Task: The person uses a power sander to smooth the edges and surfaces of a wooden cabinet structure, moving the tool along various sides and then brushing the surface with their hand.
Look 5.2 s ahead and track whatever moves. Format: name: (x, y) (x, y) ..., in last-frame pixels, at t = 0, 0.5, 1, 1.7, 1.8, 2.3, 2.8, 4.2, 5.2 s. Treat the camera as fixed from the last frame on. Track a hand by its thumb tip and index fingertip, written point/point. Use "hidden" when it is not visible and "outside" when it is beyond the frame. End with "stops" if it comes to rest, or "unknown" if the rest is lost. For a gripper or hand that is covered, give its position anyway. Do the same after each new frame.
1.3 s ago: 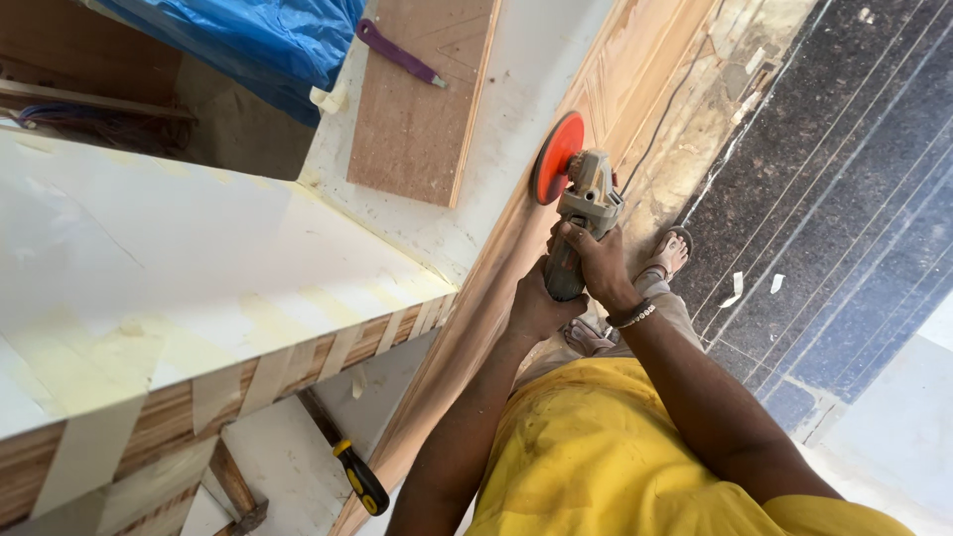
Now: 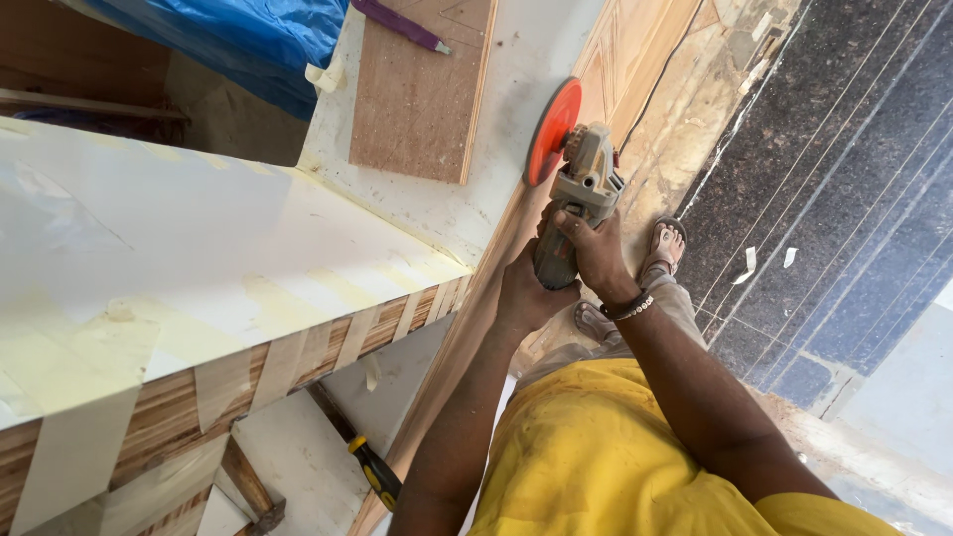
grey power sander with red disc: (578, 179) (584, 193) (598, 140) (599, 185) (607, 149) (572, 203) (599, 166) (553, 244) (595, 277)
left hand: (578, 287)/(554, 252) (583, 299)/(561, 266) (595, 259)/(568, 227) (589, 298)/(564, 261) (594, 276)/(569, 239) (570, 310)/(549, 277) (589, 290)/(561, 251) (559, 347)/(537, 312) (580, 365)/(556, 322)
right hand: (556, 212)/(557, 197) (567, 221)/(567, 209) (579, 174)/(577, 161) (578, 217)/(579, 199) (586, 187)/(586, 171) (553, 234)/(554, 220) (580, 204)/(578, 185) (537, 277)/(539, 260) (577, 309)/(580, 280)

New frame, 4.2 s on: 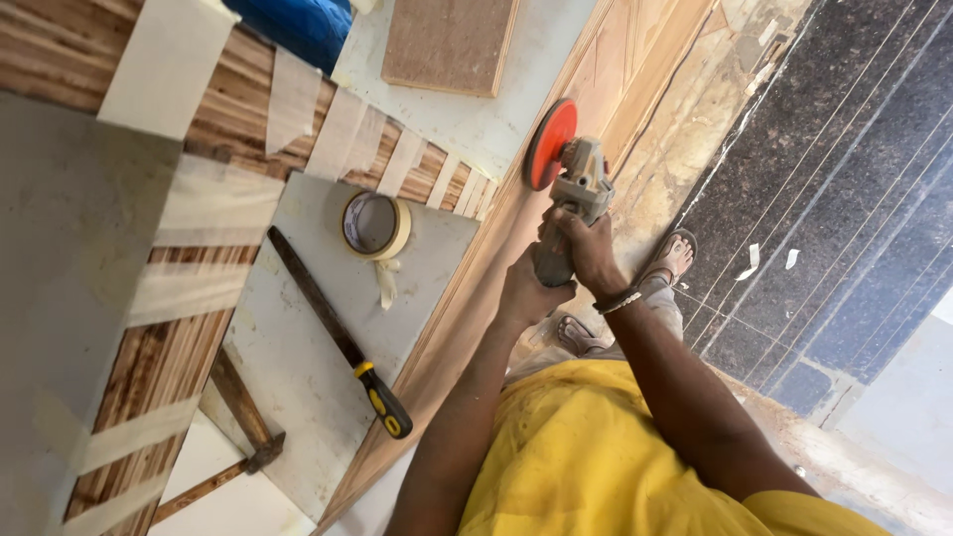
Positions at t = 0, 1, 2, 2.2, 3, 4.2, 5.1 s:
grey power sander with red disc: (573, 183) (615, 215) (553, 195) (549, 215) (541, 239) (551, 226) (566, 197)
left hand: (574, 289)/(553, 258) (595, 308)/(572, 268) (554, 302)/(533, 267) (548, 313)/(528, 281) (541, 328)/(522, 292) (548, 320)/(530, 287) (562, 289)/(543, 257)
right hand: (557, 212)/(559, 200) (597, 241)/(599, 219) (534, 229)/(536, 217) (528, 247)/(530, 232) (519, 265)/(523, 250) (530, 251)/(534, 239) (547, 223)/(550, 212)

